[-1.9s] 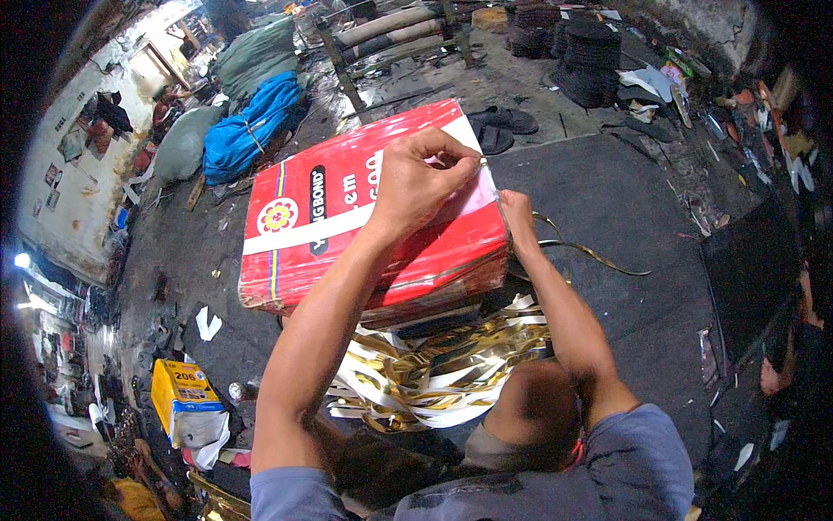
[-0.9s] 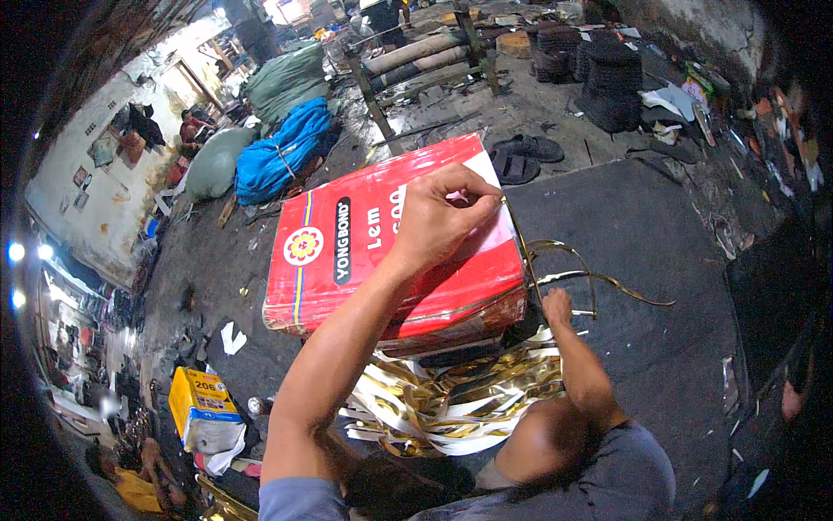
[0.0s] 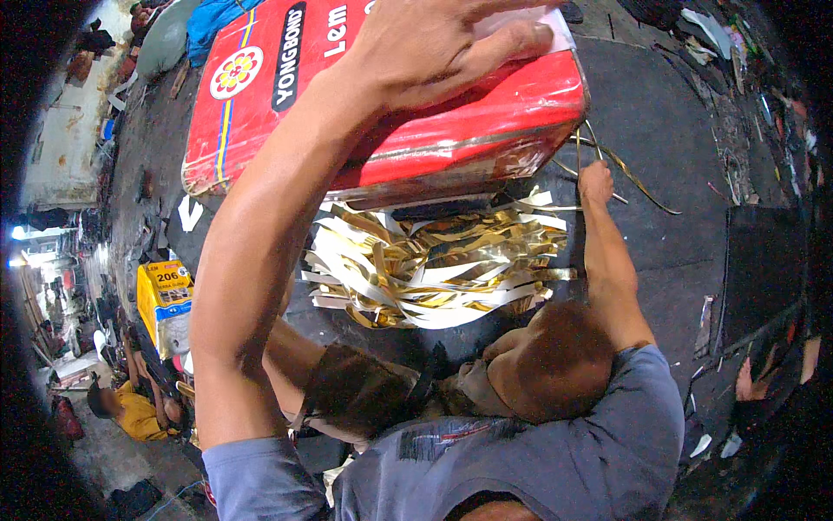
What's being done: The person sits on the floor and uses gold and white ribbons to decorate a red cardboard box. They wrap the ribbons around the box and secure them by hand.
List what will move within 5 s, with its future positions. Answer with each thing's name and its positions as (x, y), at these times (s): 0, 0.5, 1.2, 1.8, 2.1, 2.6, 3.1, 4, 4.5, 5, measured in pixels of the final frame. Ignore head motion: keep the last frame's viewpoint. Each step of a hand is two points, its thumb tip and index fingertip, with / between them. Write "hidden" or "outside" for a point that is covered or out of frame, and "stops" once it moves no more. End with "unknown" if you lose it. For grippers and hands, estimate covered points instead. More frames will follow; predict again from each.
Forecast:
gold and white ribbon strip: (579, 141) (604, 135) stops
gold and white ribbon strip: hidden hidden (449, 197) (320, 53) (313, 60) (313, 53) (309, 58) (329, 66) stops
left hand: (543, 28)/outside (457, 253)/(463, 230) (250, 193)/(249, 206) (513, 19)/outside (513, 20)/(507, 9) (513, 23)/(504, 12) (505, 19)/(495, 19) (541, 12)/(527, 19) (523, 8)/(516, 14) (524, 8)/(515, 10)
right hand: (589, 166)/(598, 168) (656, 171)/(652, 176) (558, 250)/(550, 219) (509, 11)/outside (534, 21)/(536, 5) (542, 29)/(545, 10) (529, 19)/(539, 8) outside/(555, 18) outside (533, 25)/(535, 48)

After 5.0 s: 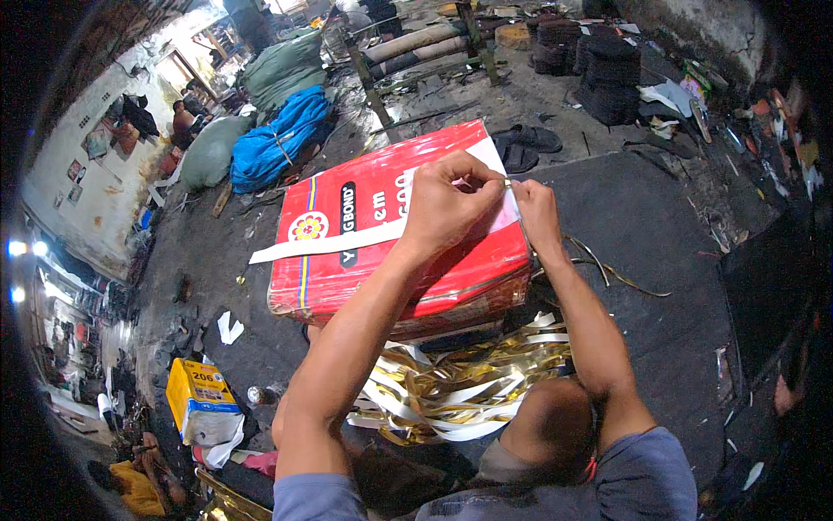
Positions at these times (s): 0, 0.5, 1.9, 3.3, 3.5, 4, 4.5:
gold and white ribbon strip: (371, 236) (387, 231) (545, 258) hidden hidden hidden hidden
gold and white ribbon strip: hidden hidden hidden (510, 375) (401, 293) (370, 227) (362, 232)
left hand: (495, 183)/(490, 186) (493, 182)/(489, 186) (498, 192)/(505, 182) (506, 384)/(502, 362) (350, 328)/(339, 265) (321, 202)/(306, 158) (484, 198)/(478, 190)
right hand: (510, 181)/(515, 198) (526, 234)/(530, 244) (565, 283)/(568, 285) (494, 422)/(462, 329) (492, 313)/(490, 274) (476, 201)/(475, 191) (500, 195)/(502, 180)

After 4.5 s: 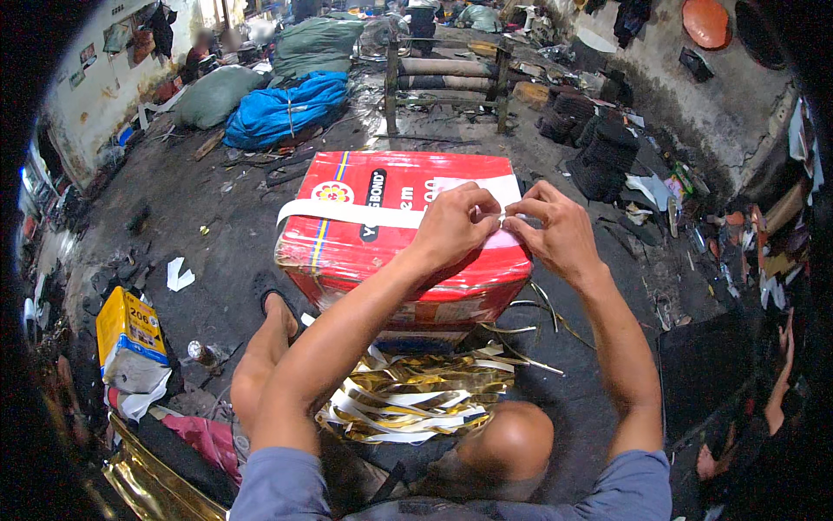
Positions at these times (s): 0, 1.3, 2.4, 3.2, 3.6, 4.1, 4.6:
gold and white ribbon strip: (381, 216) (371, 223) (379, 223) (381, 227) (490, 274) (469, 266) (472, 266)
left hand: (496, 221)/(492, 214) (513, 214)/(505, 214) (508, 211)/(504, 213) (504, 213)/(501, 212) (501, 215)/(498, 215) (469, 203)/(485, 200) (475, 207)/(484, 199)
right hand: (512, 223)/(515, 211) (522, 204)/(523, 221) (516, 186)/(519, 201) (494, 258)/(493, 269) (487, 317)/(488, 320) (478, 318)/(481, 318) (496, 321)/(500, 319)

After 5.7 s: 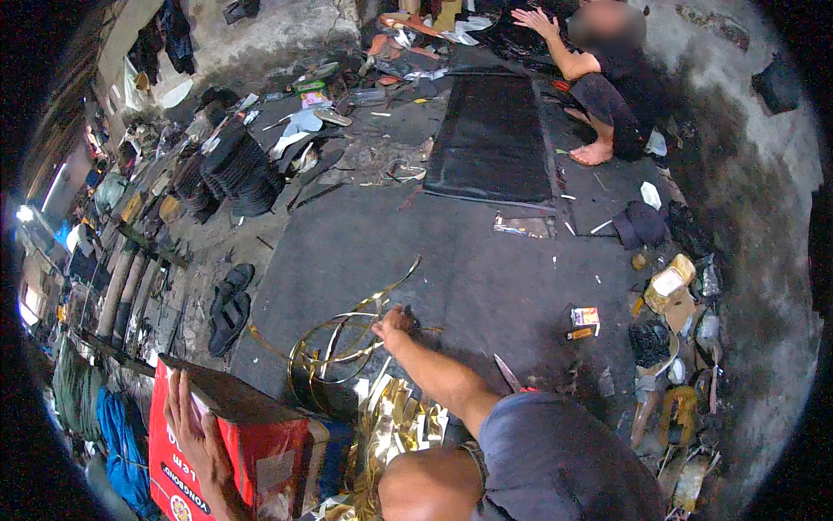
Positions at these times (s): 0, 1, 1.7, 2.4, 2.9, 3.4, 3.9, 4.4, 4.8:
gold and white ribbon strip: hidden hidden hidden (324, 486) (364, 487) (210, 497) (192, 509) (190, 501) (188, 495)
left hand: (208, 405)/(185, 373) (408, 463)/(399, 456) (421, 434)/(414, 432) (335, 506)/(348, 509) (360, 496)/(372, 508) outside (200, 423)/(188, 413) (197, 421)/(193, 414) (212, 417)/(207, 411)
right hand: (377, 319)/(387, 321) (414, 456)/(397, 446) (397, 520)/(377, 507) (393, 410)/(388, 411) (350, 486)/(343, 474) (209, 401)/(206, 394) (196, 410)/(191, 398) (203, 408)/(203, 398) (212, 412)/(213, 400)

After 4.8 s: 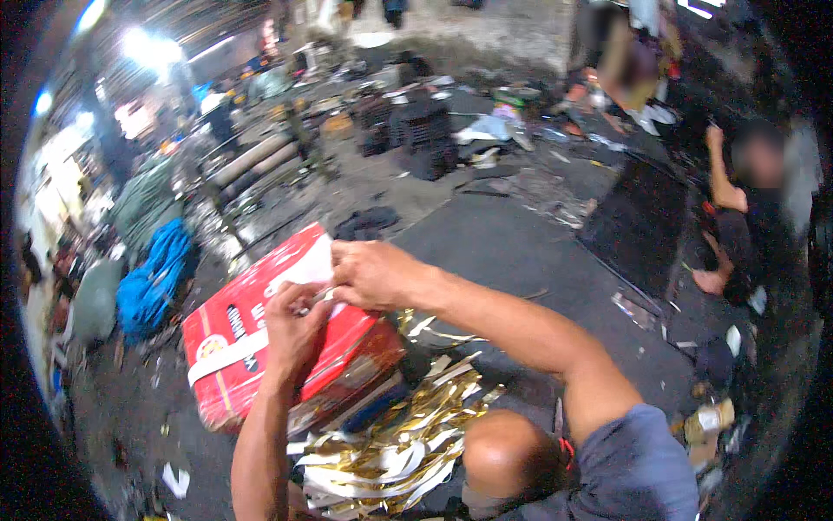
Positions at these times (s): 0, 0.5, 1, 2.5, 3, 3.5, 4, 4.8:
gold and white ribbon strip: (234, 352) (231, 359) (220, 362) (256, 359) (257, 357) (360, 285) (382, 309) (397, 300)
left hand: (324, 303)/(319, 296) (308, 295)/(306, 303) (304, 295)/(301, 300) (341, 277)/(340, 282) (343, 274)/(342, 275) (339, 277)/(339, 276) stops
right hand: (329, 298)/(334, 290) (317, 294)/(323, 286) (314, 281)/(311, 272) (341, 244)/(349, 249) (364, 269)/(374, 280) (407, 321)/(409, 325) (429, 337)/(432, 336) (454, 326)/(458, 325)

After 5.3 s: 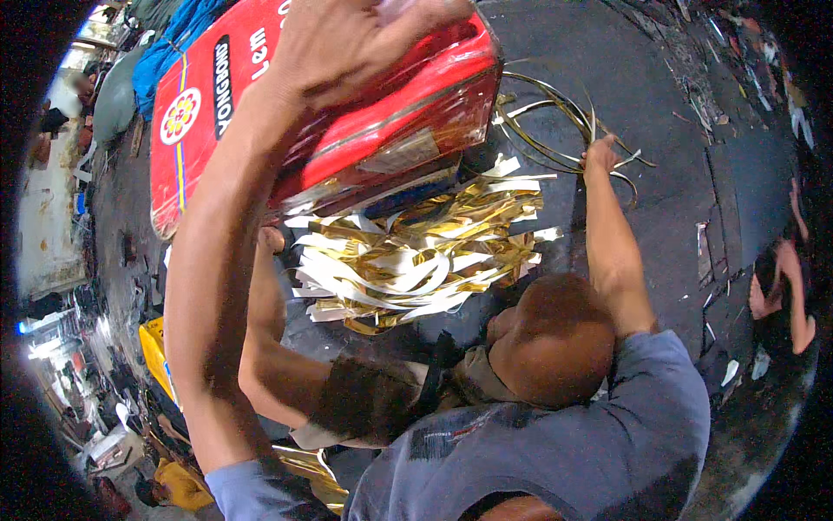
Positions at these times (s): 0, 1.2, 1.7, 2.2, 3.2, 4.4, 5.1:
gold and white ribbon strip: hidden (251, 187) (218, 110) (232, 119) (233, 106) (249, 99) (255, 105)
left hand: (448, 13)/outside (216, 205)/(231, 199) (153, 161)/(132, 138) (370, 44)/(359, 21) (393, 26)/(388, 19) outside outside/(427, 2)
right hand: (592, 135)/(597, 147) (255, 204)/(288, 176) outside (397, 29)/(393, 10) (423, 22)/(423, 2) outside outside

